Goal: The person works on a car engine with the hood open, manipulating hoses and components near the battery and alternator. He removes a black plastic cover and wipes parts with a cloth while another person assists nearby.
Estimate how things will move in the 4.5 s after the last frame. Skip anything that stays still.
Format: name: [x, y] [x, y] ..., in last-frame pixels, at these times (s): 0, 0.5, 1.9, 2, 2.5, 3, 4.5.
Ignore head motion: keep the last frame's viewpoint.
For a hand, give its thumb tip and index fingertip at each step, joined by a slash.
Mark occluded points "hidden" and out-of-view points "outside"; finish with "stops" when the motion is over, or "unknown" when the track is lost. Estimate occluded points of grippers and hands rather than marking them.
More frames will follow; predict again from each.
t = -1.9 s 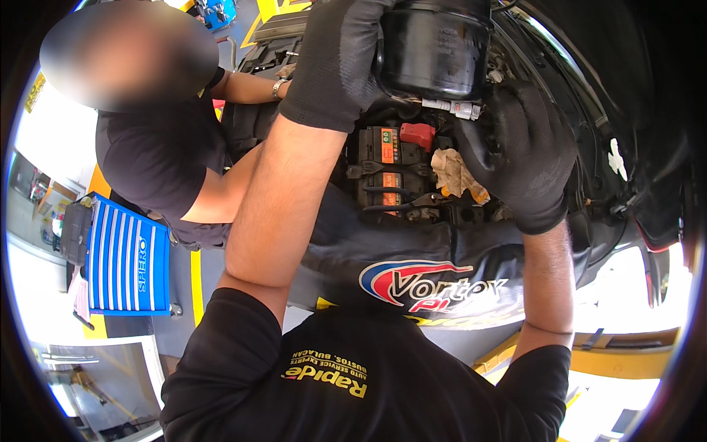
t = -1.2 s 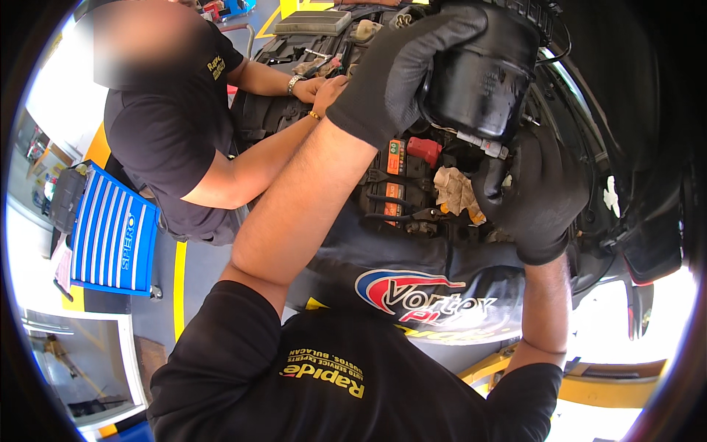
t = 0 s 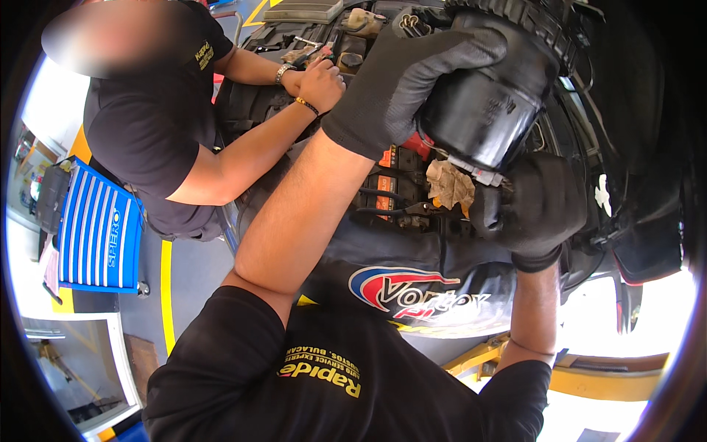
black plastic fuel filter housing: [497, 80] [479, 47] [457, 66] [447, 61] [450, 68] [460, 94] [416, 89]
small gray electrical connector: [492, 179] [504, 139] [530, 163] [509, 163] hidden hidden hidden
left hand: [464, 53]/[479, 42] [454, 10]/[469, 11] [437, 102]/[447, 73] [428, 101]/[431, 63] [396, 115]/[400, 68] [404, 144]/[407, 78] [434, 149]/[421, 100]
right hand: [501, 176]/[514, 165] [507, 143]/[531, 99] [529, 169]/[532, 148] [522, 175]/[519, 152] [488, 153]/[504, 105] [428, 163]/[460, 113] [411, 156]/[466, 117]

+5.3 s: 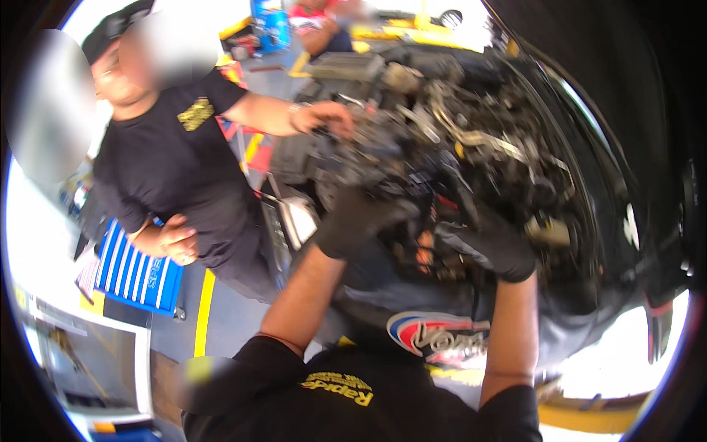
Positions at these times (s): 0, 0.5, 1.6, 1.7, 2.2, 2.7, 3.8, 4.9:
black plastic fuel filter housing: [381, 160] [391, 151] [404, 141] [403, 138] [413, 156] [422, 159] [313, 173] [261, 192]
stained beige and orange rag: [477, 235] [473, 232] [449, 185] [470, 183] [484, 164] [509, 179] [402, 185] [371, 202]
left hand: [405, 207]/[399, 170] [396, 181]/[395, 146] [428, 181]/[427, 156] [427, 181]/[426, 154] [439, 216]/[435, 177] [451, 226]/[442, 166] [335, 254]/[315, 181] [274, 239]/[261, 186]
right hand: [444, 244]/[441, 199] [479, 251]/[482, 226] [453, 211]/[468, 173] [465, 199]/[469, 163] [470, 183]/[474, 145] [482, 181]/[482, 167] [370, 211]/[367, 178] [313, 224]/[301, 186]

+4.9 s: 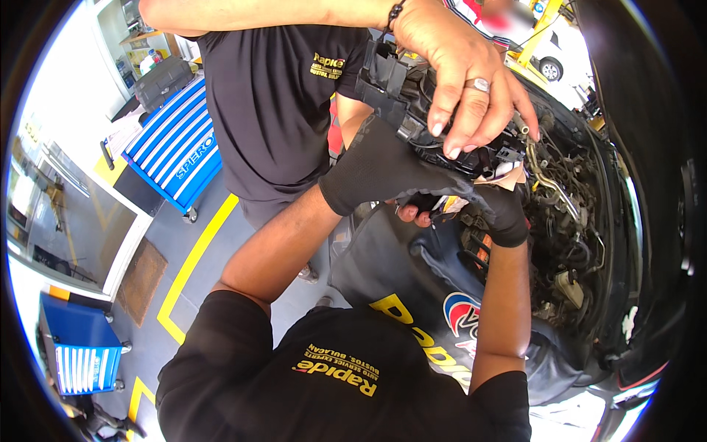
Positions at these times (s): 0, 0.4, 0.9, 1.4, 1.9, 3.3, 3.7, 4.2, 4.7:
black plastic fuel filter housing: [436, 127] [435, 143] [408, 124] [419, 129] [404, 131] [422, 140] [418, 161] [424, 175] [426, 183]
stained beige and orange rag: [492, 186] [483, 188] [453, 181] [459, 181] [458, 179] [444, 183] [455, 206] [467, 214] [473, 221]
left hand: [446, 169]/[449, 122] [426, 164]/[434, 161] [427, 133]/[421, 123] [443, 128]/[437, 122] [432, 141]/[431, 126] [434, 147]/[427, 136] [446, 170]/[442, 160] [459, 186]/[453, 172] [461, 195]/[454, 182]
right hand: [461, 176]/[458, 142] [439, 183]/[457, 146] [413, 167]/[479, 149] [420, 171]/[478, 147] [413, 171]/[464, 139] [410, 183]/[473, 143] [424, 202]/[475, 167] [441, 210]/[485, 167] [443, 227]/[485, 177]

